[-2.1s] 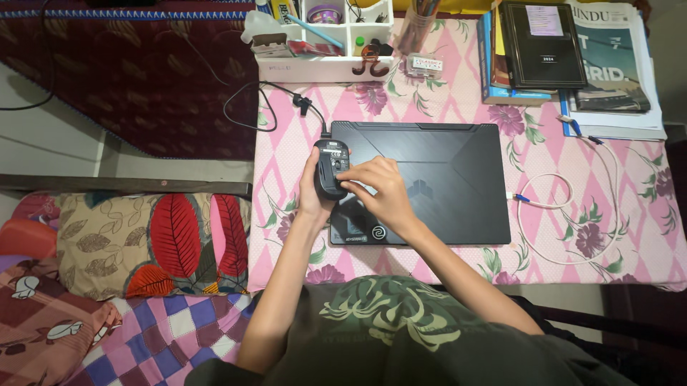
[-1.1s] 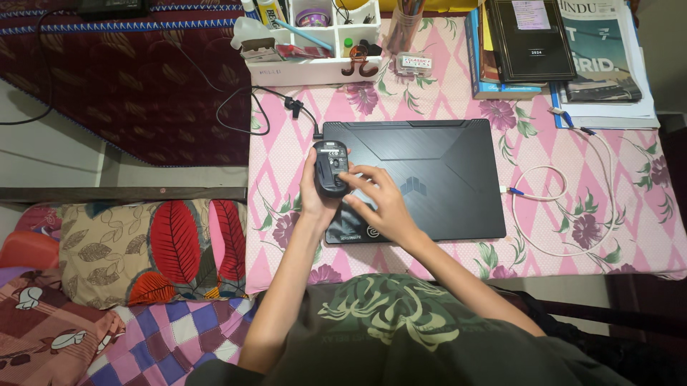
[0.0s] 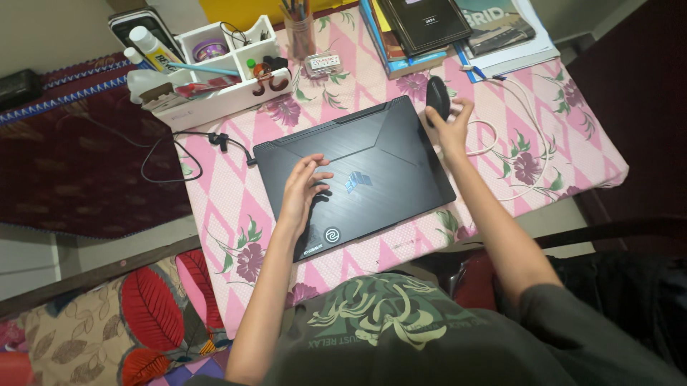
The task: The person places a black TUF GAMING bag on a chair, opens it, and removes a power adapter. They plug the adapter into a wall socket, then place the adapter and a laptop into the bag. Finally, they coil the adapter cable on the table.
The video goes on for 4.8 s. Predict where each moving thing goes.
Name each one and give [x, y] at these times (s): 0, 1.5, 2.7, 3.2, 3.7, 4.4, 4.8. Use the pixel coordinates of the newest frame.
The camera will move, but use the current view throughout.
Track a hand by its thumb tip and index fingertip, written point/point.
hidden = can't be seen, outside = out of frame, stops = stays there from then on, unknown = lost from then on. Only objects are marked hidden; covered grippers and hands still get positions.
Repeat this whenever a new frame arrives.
black wireless mouse: [438, 98] [417, 112] stops
white USB cable: [505, 139] [497, 137] [492, 140] [518, 145] [511, 148] stops
black power adapter with cables: [15, 88] [15, 88] [15, 88] [15, 88] [15, 88] [15, 88] outside
left hand: [311, 164]/[321, 157] [313, 164]/[326, 160] [309, 171]/[322, 167] [304, 171]/[316, 166] [293, 181]/[305, 175] [233, 192]/[240, 192] [235, 154]/[239, 168]
right hand: [428, 110]/[454, 101] [436, 158]/[427, 152] [432, 161]/[423, 152] [494, 145]/[489, 136] [445, 141]/[445, 131] [298, 207]/[290, 185] [298, 207]/[291, 185]

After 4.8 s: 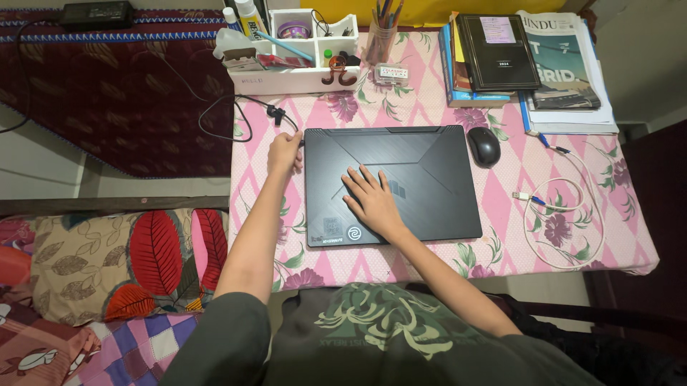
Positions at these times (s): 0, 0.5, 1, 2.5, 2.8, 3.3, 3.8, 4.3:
black power adapter with cables: [97, 15] [101, 10] [107, 16] [105, 4] [99, 3] [56, 24] [77, 25] [69, 36]
left hand: [300, 132]/[298, 147] [301, 136]/[294, 135] [303, 137]/[296, 136] [285, 133]/[277, 133] [297, 121]/[289, 121] [358, 119]/[359, 122] [177, 134]/[181, 124] [136, 129]/[157, 117]
right hand: [345, 199]/[344, 176] [346, 198]/[345, 177] [348, 199]/[347, 178] [350, 198]/[349, 176] [348, 184]/[348, 162] [358, 126]/[353, 102] [407, 115]/[397, 104] [573, 46]/[568, 42]

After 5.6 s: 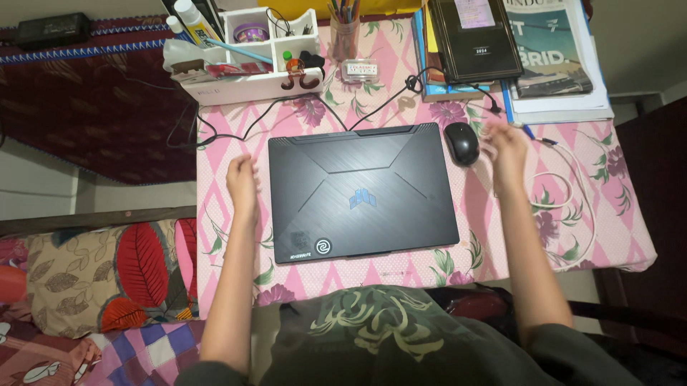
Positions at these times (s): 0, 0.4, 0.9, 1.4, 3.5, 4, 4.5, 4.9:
black laptop: [362, 193] [358, 188] [352, 192] [366, 210] outside outside outside outside
black backpack: [633, 348] [633, 348] [633, 348] [633, 348] [633, 348] [633, 348] outside outside
left hand: [248, 162]/[251, 157] [271, 187]/[261, 181] [255, 179]/[261, 188] [282, 169]/[284, 180] unknown
right hand: [494, 132]/[490, 127] [451, 185]/[452, 185] [428, 195]/[441, 199] [463, 216]/[456, 223] outside outside unknown

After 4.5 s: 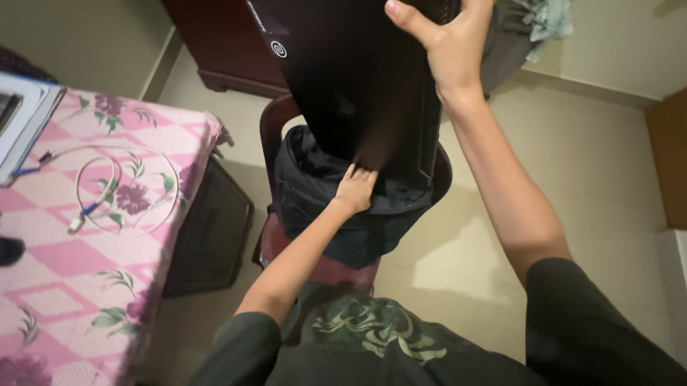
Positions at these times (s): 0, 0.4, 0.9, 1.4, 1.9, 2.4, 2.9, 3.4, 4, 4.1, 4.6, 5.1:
black laptop: [354, 86] [354, 92] [342, 105] [333, 105] [337, 142] [336, 164] [341, 168] [343, 158] [349, 162] stops
black backpack: [349, 209] [351, 207] [345, 206] [337, 201] [339, 194] [341, 182] [342, 184] [343, 185] [344, 184] [346, 185] [352, 185] [363, 160]
left hand: [366, 194]/[376, 166] [370, 208]/[378, 192] [395, 216]/[396, 211] [392, 196]/[380, 203] [326, 181]/[326, 183] [325, 186]/[325, 186] [329, 188]/[328, 184] [320, 184]/[334, 164] [317, 214]/[315, 215] [316, 219]/[314, 217] [323, 215]/[323, 215] [336, 161]/[343, 153]
right hand: [394, 8]/outside [380, 42]/[396, 24] [371, 66]/[384, 50] [383, 86]/[398, 67] [365, 153]/[376, 144] [363, 185]/[371, 170] [375, 189]/[366, 168] [381, 179]/[371, 162] [348, 200]/[341, 198] [348, 199]/[338, 196] [357, 195]/[347, 175] [375, 150]/[373, 145]

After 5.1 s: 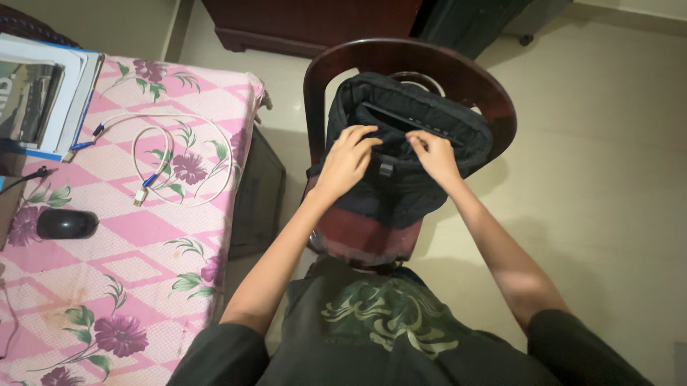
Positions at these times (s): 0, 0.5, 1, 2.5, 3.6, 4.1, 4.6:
black backpack: [399, 152] [368, 156] [368, 156] hidden hidden hidden hidden
left hand: [369, 153]/[377, 144] [249, 203]/[248, 189] [124, 326]/[119, 312] outside outside outside outside
right hand: [410, 139]/[408, 133] [315, 182]/[309, 169] [169, 277]/[157, 269] outside outside outside outside

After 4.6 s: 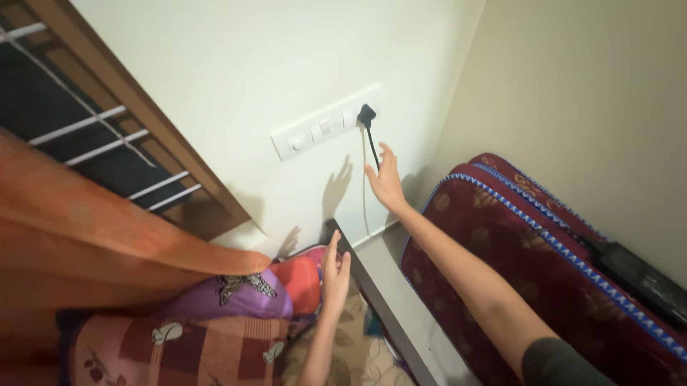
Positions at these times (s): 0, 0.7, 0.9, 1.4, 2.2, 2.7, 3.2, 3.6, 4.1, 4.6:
black power adapter with cables: [644, 279] [644, 267] [637, 265] [629, 257] [627, 262] [600, 250] [606, 325] outside outside outside
left hand: [348, 255]/[336, 233] [344, 252]/[337, 234] [343, 250]/[338, 235] [353, 241]/[337, 220] [437, 289]/[427, 269] [426, 308]/[417, 287] outside outside unknown
right hand: [367, 165]/[382, 142] [352, 97]/[369, 88] [347, 98]/[364, 90] [348, 170]/[364, 159] [595, 245]/[622, 228] [588, 267]/[624, 237] outside outside unknown

